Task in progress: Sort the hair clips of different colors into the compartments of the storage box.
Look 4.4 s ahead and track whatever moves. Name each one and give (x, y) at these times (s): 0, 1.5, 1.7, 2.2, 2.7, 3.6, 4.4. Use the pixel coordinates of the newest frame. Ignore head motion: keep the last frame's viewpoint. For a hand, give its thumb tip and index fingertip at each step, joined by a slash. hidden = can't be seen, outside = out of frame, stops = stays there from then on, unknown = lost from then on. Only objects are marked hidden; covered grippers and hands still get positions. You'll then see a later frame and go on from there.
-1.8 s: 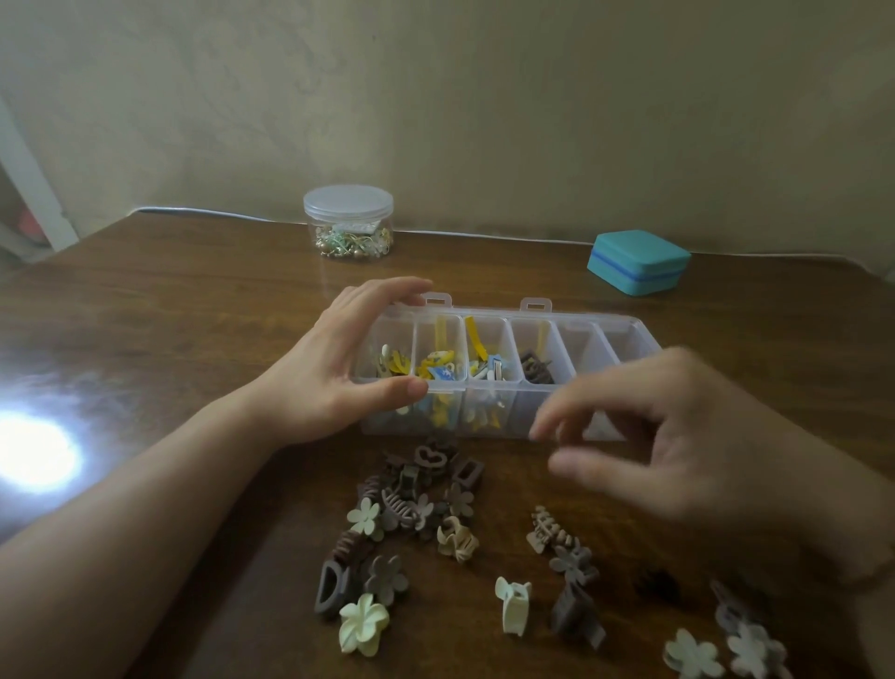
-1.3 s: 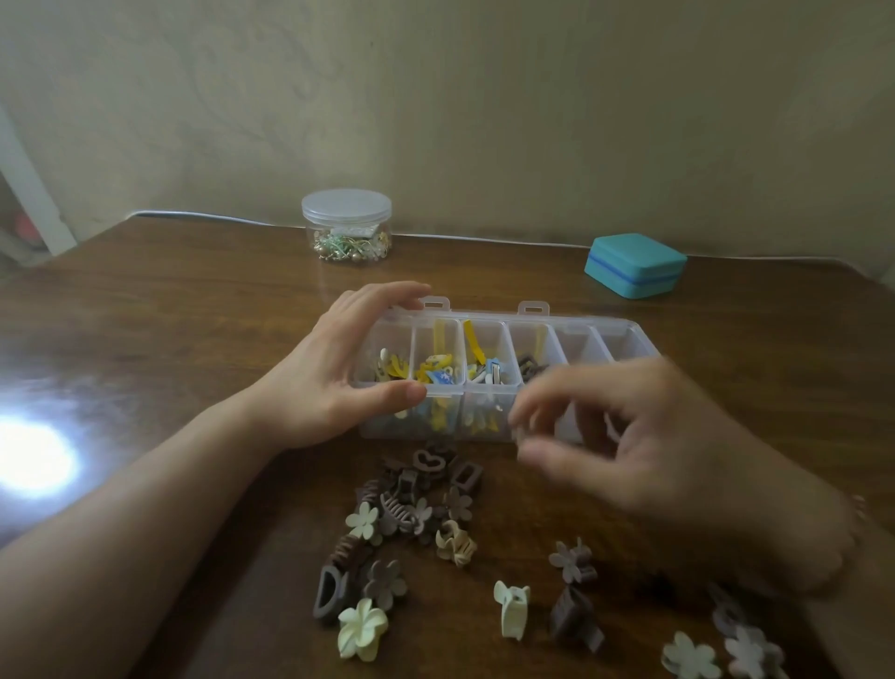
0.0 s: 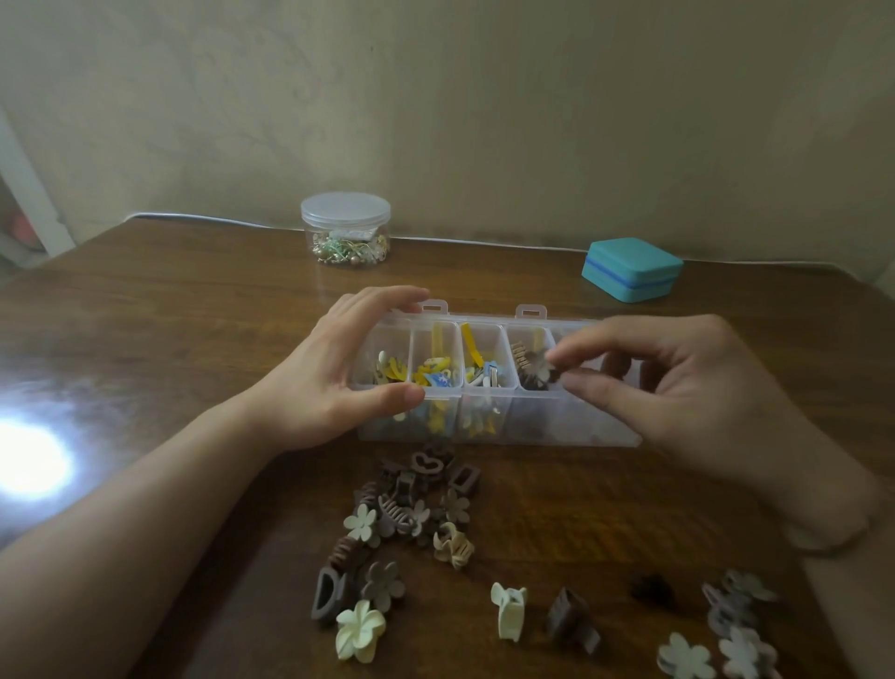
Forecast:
black flower hair clip: hidden hidden hidden outside outside outside (626, 376)
right hand: (563, 388)/(542, 368) (612, 474)/(588, 448) (631, 622)/(582, 566) (607, 359)/(599, 336) (794, 651)/(715, 597) (757, 557)/(714, 491) (628, 407)/(628, 376)

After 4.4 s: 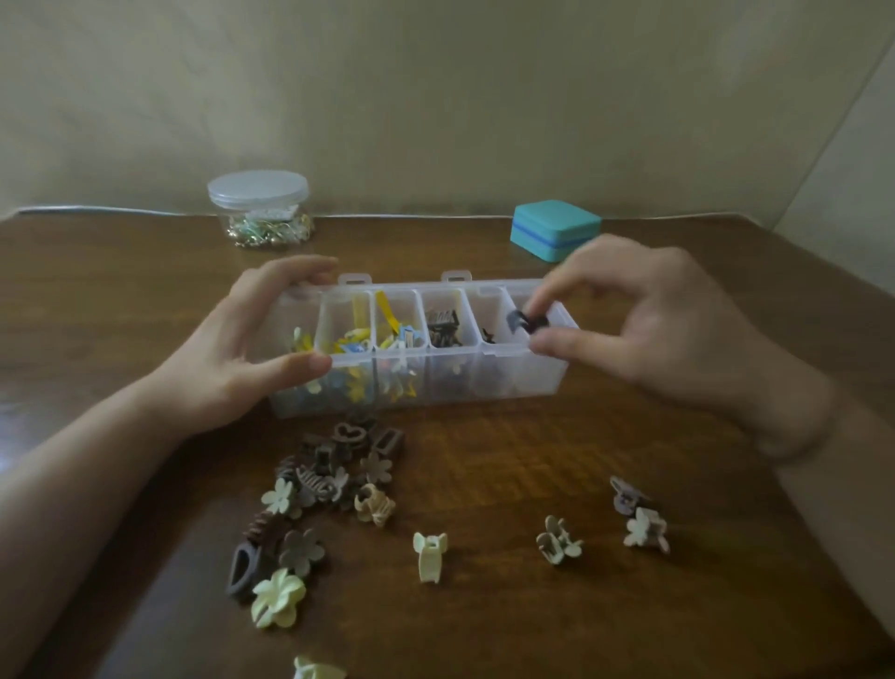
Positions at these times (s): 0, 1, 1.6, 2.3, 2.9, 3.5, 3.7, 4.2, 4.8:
off-white flower hair clip: (646, 529) (560, 318) hidden hidden hidden hidden hidden hidden hidden
pale green flower hair clip: (558, 540) (558, 540) (558, 540) (558, 540) (498, 307) hidden hidden hidden hidden
cream claw clip: (429, 556) (429, 556) (429, 556) (429, 556) (429, 556) (435, 528) (510, 290) (487, 345) (487, 345)
right hand: (528, 350)/(525, 321) (563, 336)/(563, 315) (638, 510)/(582, 475) (524, 361)/(519, 337) (482, 324)/(482, 298) (443, 499)/(413, 487) (501, 313)/(503, 276) (393, 501)/(360, 449) (487, 296)/(488, 268)

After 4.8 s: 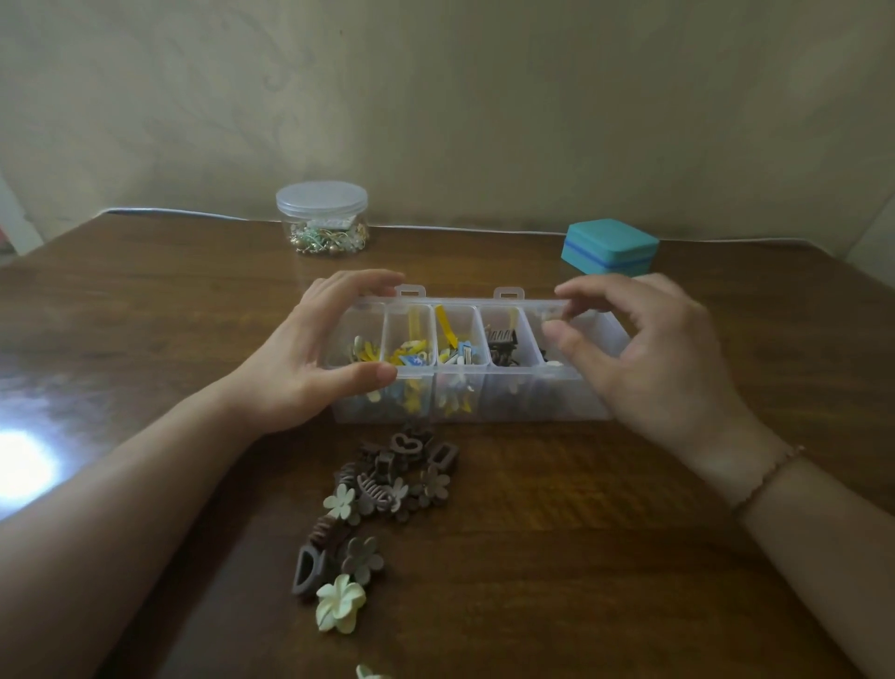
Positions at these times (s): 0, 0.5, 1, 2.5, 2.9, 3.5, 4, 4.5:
small brown flower hair clip: (435, 484) (435, 484) (565, 302) hidden hidden hidden hidden hidden
dark square claw clip: (383, 466) (383, 466) (383, 466) (383, 466) (383, 466) (383, 466) (439, 417) (490, 372)
left hand: (392, 368)/(405, 280) (393, 366)/(404, 279) (393, 365)/(404, 279) (362, 369)/(384, 277) (395, 369)/(399, 266) (413, 365)/(400, 270) (404, 359)/(391, 270) (402, 357)/(389, 267)
right hand: (553, 318)/(553, 290) (442, 513)/(413, 453) (561, 315)/(560, 281) (474, 434)/(452, 392) (392, 518)/(358, 496) (549, 332)/(538, 303) (381, 562)/(345, 509) (481, 395)/(462, 352)

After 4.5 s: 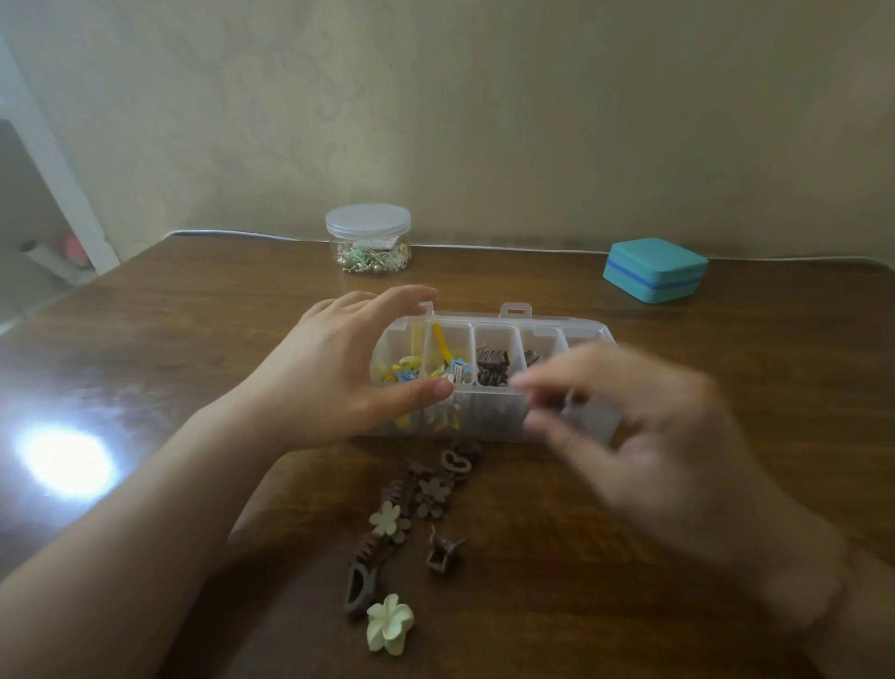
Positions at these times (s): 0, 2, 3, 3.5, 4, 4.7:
large taupe flower hair clip: (443, 552) (560, 381) hidden hidden hidden hidden
pale yellow flower hair clip: (390, 624) (390, 624) (505, 409) (551, 409) (595, 409) (595, 409)
brown heart hair clip: (456, 461) (456, 461) (456, 461) (456, 461) (476, 496) hidden
dark brown claw clip: (468, 448) (468, 448) (468, 448) (468, 448) (477, 455) (488, 465)
right hand: (531, 422)/(513, 379) (548, 391)/(534, 373) (521, 428)/(509, 411) (487, 455)/(462, 419) (485, 498)/(454, 479) (487, 479)/(455, 439)

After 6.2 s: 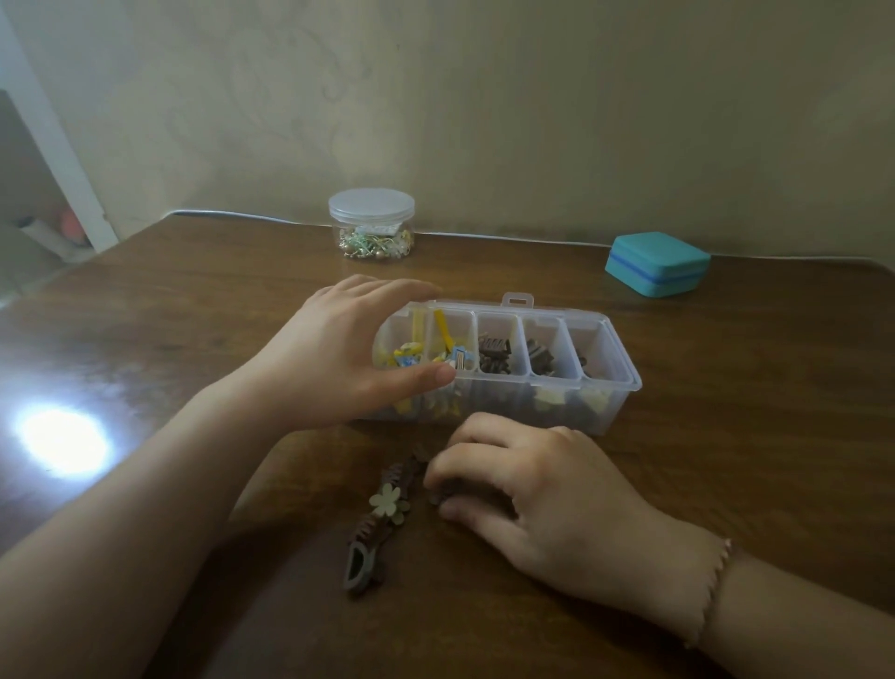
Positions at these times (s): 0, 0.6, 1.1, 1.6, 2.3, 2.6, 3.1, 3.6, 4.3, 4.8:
small grey flower hair clip: (438, 493) (526, 404) hidden hidden hidden hidden hidden hidden hidden hidden
small olive brown hair clip: (418, 456) (418, 456) (418, 456) (442, 482) hidden hidden hidden hidden hidden hidden
mauve spiral hair clip: (397, 476) (397, 476) (397, 476) (397, 476) (397, 476) (397, 476) (457, 488) hidden hidden hidden
small cream flower hair clip: (386, 500) (386, 500) (386, 500) (386, 500) (386, 500) (386, 500) (386, 500) (386, 500) (491, 377) (515, 354)
left hand: (453, 366)/(441, 290) (453, 366)/(443, 290) (453, 365)/(443, 291) (453, 365)/(441, 293) (451, 365)/(445, 289) (451, 367)/(439, 295) (454, 365)/(444, 292) (450, 366)/(439, 283) (454, 367)/(439, 278) (432, 321)/(434, 263)
right hand: (432, 510)/(411, 485) (542, 396)/(520, 385) (603, 318)/(590, 308) (439, 497)/(406, 457) (609, 305)/(602, 288) (424, 520)/(375, 419) (453, 487)/(440, 466) (603, 307)/(596, 308) (499, 387)/(494, 364) (520, 345)/(506, 318)

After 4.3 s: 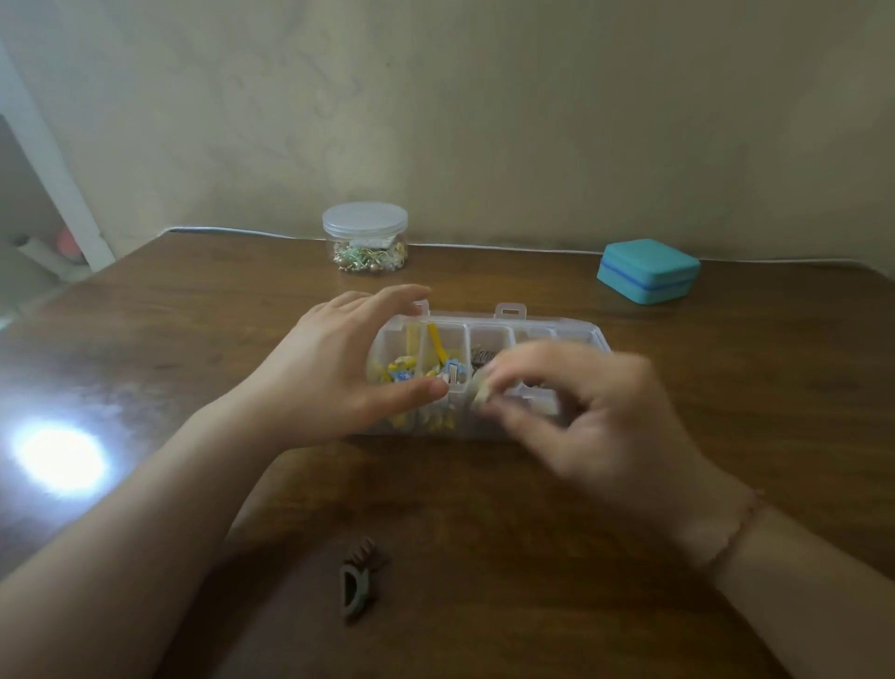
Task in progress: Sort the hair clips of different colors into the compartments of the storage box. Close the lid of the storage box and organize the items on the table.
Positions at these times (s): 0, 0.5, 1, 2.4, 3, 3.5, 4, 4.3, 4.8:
clear storage box with yellow handle: (475, 378) (475, 378) (475, 378) (475, 378) (464, 374) (469, 379) (466, 375) (489, 361) (498, 254)
small cream flower hair clip: (482, 392) (505, 368) (524, 347) (524, 347) hidden hidden hidden hidden hidden
left hand: (446, 383)/(431, 294) (423, 338)/(425, 280) (316, 258)/(412, 252) (304, 243)/(343, 280) (268, 203)/(350, 297) (393, 422)/(359, 352) (395, 413)/(362, 348) (426, 388)/(403, 330) (454, 256)/(438, 232)
right hand: (490, 402)/(485, 379) (509, 361)/(494, 336) (412, 468)/(388, 459) (594, 302)/(592, 294) (694, 239)/(595, 296) (555, 433)/(581, 374) (540, 409)/(573, 358) (563, 393)/(580, 336) (565, 263)/(566, 249)

